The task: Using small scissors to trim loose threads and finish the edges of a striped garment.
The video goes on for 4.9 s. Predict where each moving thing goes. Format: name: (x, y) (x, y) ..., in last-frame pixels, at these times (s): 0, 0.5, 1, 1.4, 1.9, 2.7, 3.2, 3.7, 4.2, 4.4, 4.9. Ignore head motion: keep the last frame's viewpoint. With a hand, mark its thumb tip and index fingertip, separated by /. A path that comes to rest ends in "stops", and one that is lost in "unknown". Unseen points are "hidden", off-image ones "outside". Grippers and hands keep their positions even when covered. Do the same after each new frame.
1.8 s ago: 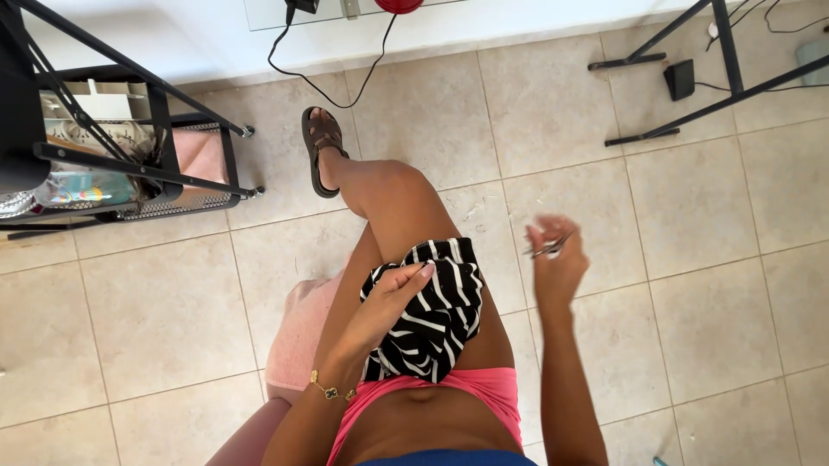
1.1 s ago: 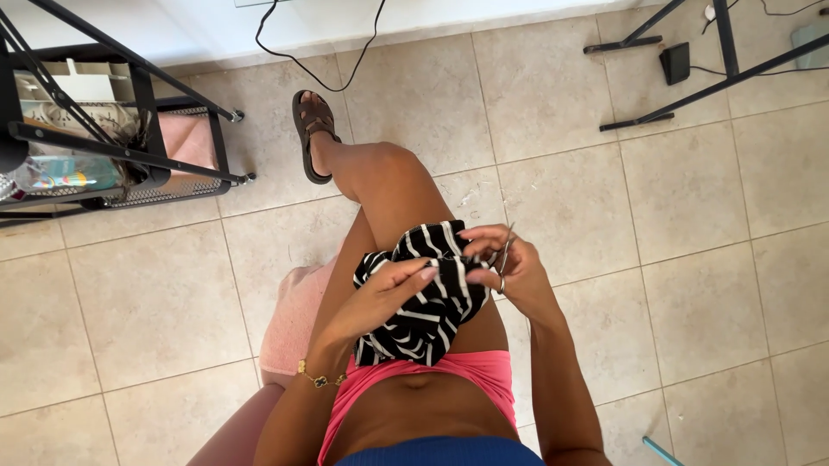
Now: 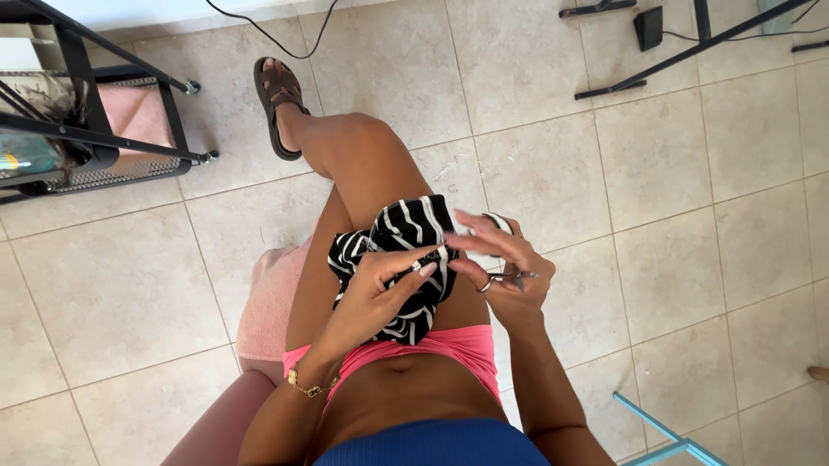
small metal scissors: (505, 277) (505, 267) (517, 254) (568, 212) (501, 252) (493, 257) (513, 224) (503, 233) (492, 265) (528, 212) (513, 226)
left hand: (424, 269)/(446, 247) (424, 276)/(454, 252) (427, 270)/(458, 243) (427, 267)/(459, 242) (416, 249)/(443, 225) (414, 253)/(439, 234) (421, 242)/(449, 225) (415, 241)/(440, 236) (399, 237)/(420, 222) (397, 240)/(417, 228) (420, 261)/(417, 257)
right hand: (445, 263)/(472, 233) (438, 250)/(449, 245) (458, 246)/(483, 242) (552, 205)/(563, 172) (450, 244)/(482, 206) (428, 237)/(446, 240) (486, 200)/(497, 196) (455, 226)/(475, 202) (446, 240)/(453, 246) (495, 189)/(524, 174) (462, 222)/(484, 195)

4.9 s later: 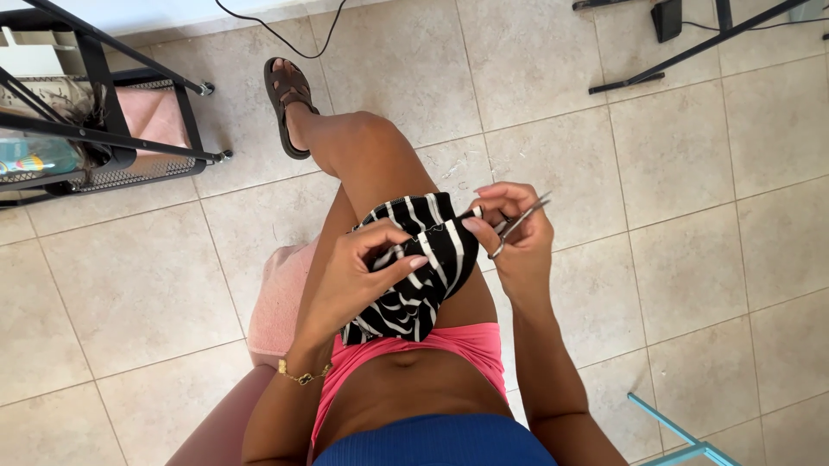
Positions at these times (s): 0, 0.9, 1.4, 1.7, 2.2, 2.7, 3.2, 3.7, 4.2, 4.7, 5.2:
small metal scissors: (516, 223) (497, 265) (511, 264) (496, 267) (519, 242) (497, 238) (493, 265) (475, 267) (517, 211) (505, 252) (480, 264)
left hand: (421, 258)/(418, 254) (415, 250)/(442, 256) (405, 248)/(425, 274) (407, 249)/(417, 282) (407, 247)/(437, 257) (417, 249)/(450, 244) (412, 238)/(446, 245) (412, 239)/(429, 268) (412, 238)/(406, 275) (400, 230)/(430, 234) (395, 233)/(423, 211)
right hand: (464, 219)/(486, 192) (427, 231)/(443, 230) (460, 231)/(479, 236) (439, 237)/(461, 249) (480, 213)/(501, 222) (440, 243)/(464, 226) (430, 245)/(452, 245) (427, 231)/(440, 246) (475, 205)/(491, 172) (511, 259)/(470, 221) (419, 246)/(437, 244)

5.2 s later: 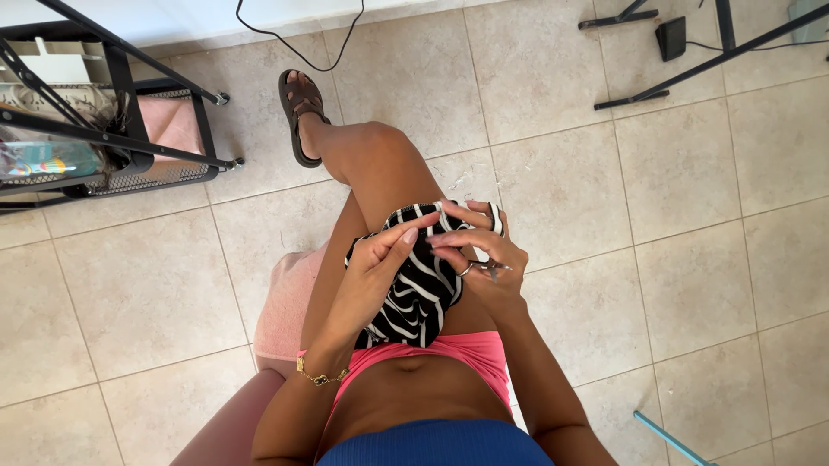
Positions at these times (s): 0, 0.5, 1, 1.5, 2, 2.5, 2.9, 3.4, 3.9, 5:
black and white striped garment: (413, 277) (417, 274) (409, 277) (414, 277) (419, 269) (410, 277) (410, 272) (412, 263) (415, 262) (405, 261)
small metal scissors: (484, 267) (488, 275) (506, 260) (496, 225) (501, 201) (497, 276) (526, 228) (491, 251) (516, 198) (488, 230)
left hand: (402, 235)/(429, 215) (399, 219)/(426, 200) (395, 217)/(421, 196) (409, 231)/(439, 215) (437, 247)/(430, 245) (405, 216)/(420, 224) (389, 222)/(397, 229) (397, 216)/(390, 230) (398, 214)/(394, 230) (441, 271)/(432, 259)
right hand: (425, 249)/(443, 246) (484, 291)/(453, 257) (474, 250)/(479, 247) (471, 232)/(459, 191) (451, 205)/(469, 173) (437, 266)/(456, 254) (500, 210)/(503, 198) (478, 241)/(472, 229) (509, 181)/(507, 167) (446, 251)/(451, 190)

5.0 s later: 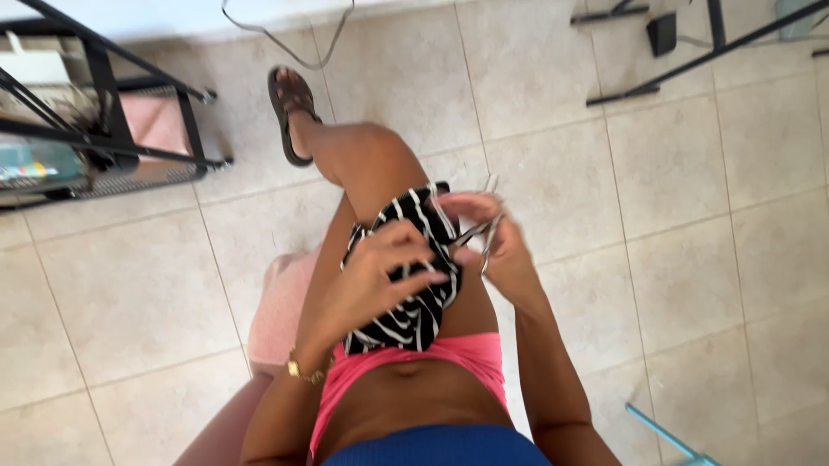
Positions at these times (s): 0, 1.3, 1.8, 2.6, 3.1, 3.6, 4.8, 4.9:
small metal scissors: (488, 237) (521, 253) (503, 288) (503, 287) (499, 286) (486, 266) (503, 284) (512, 280)
left hand: (442, 279)/(433, 266) (432, 286)/(451, 282) (444, 288)/(451, 284) (428, 282)/(446, 270) (428, 281)/(447, 271) (435, 277)/(452, 280) (432, 271)/(432, 300) (432, 268)/(427, 298)
right hand: (446, 258)/(450, 196) (480, 235)/(499, 225) (440, 281)/(460, 286) (440, 275)/(467, 282) (454, 256)/(482, 266) (449, 287)/(443, 237) (450, 279)/(472, 271) (459, 269)/(484, 269)

